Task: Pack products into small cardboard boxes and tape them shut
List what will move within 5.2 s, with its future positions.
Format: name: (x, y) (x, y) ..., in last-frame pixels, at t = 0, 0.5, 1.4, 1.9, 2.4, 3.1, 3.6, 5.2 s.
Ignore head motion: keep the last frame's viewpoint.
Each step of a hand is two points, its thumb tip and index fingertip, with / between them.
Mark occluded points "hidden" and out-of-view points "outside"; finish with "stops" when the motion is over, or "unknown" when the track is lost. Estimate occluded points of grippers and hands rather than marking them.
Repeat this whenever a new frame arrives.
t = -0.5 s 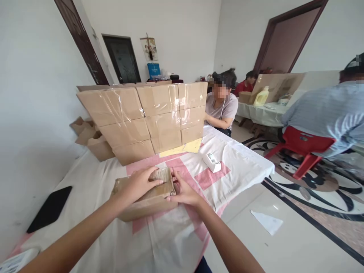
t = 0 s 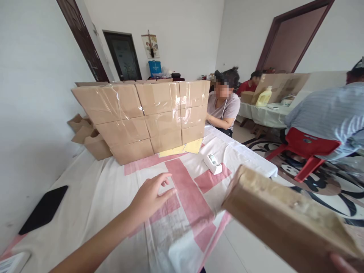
taped cardboard box: (192, 157) (221, 132) stops
open cardboard box with flaps: (100, 146) (100, 146) (100, 146) (92, 139) (91, 140) (83, 179) (167, 186) (165, 198)
white and green toothpaste tube: hidden hidden hidden hidden hidden (162, 184) (222, 141) (150, 194)
left hand: (174, 190)/(173, 179) (145, 200)/(146, 194) (97, 167)/(93, 165) (101, 146)/(74, 148) (99, 150)/(72, 148) (61, 198)/(31, 202) (138, 214)/(128, 177) (139, 226)/(128, 183)

